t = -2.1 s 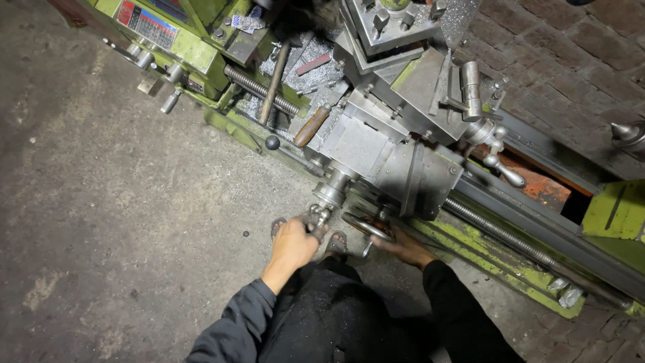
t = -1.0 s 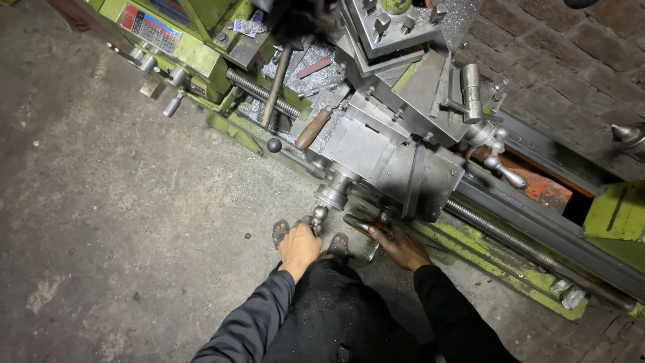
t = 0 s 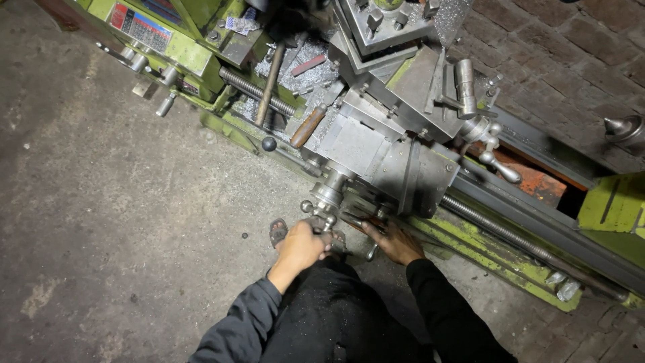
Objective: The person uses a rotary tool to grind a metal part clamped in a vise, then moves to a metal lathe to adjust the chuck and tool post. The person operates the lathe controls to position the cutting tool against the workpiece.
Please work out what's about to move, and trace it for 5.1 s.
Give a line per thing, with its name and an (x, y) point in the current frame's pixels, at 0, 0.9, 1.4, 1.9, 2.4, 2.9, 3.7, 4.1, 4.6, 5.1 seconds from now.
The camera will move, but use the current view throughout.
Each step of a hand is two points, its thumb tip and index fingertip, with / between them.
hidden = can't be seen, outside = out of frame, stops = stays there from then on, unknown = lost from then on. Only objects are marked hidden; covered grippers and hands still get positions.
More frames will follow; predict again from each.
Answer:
left hand: (332, 245)/(323, 239) (297, 214)/(294, 211) (332, 245)/(330, 243) (307, 237)/(300, 237) (338, 249)/(327, 247) (322, 233)/(318, 235) (298, 216)/(289, 218) (299, 224)/(291, 223) (315, 225)/(309, 227) (340, 237)/(324, 236)

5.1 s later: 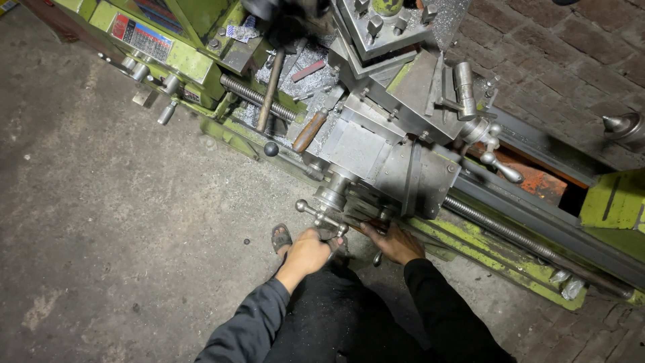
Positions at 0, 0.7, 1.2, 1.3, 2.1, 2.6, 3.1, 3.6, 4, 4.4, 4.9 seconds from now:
left hand: (343, 239)/(327, 238) (306, 221)/(298, 223) (320, 244)/(313, 244) (324, 249)/(316, 248) (320, 234)/(317, 231) (299, 219)/(297, 216) (300, 219)/(293, 219) (305, 232)/(298, 230) (314, 241)/(308, 238) (325, 244)/(320, 243) (342, 245)/(340, 242)

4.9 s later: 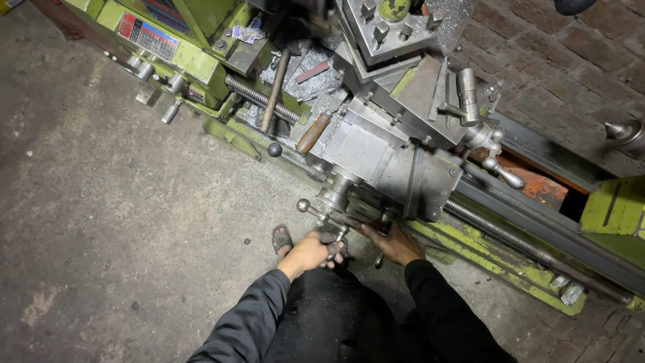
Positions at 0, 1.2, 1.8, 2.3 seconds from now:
left hand: (342, 245)/(340, 242) (319, 241)/(312, 237) (300, 220)/(289, 219) (331, 249)/(321, 247)
right hand: (360, 228)/(386, 237) (360, 225)/(387, 234) (353, 225)/(381, 236) (357, 223)/(382, 224)

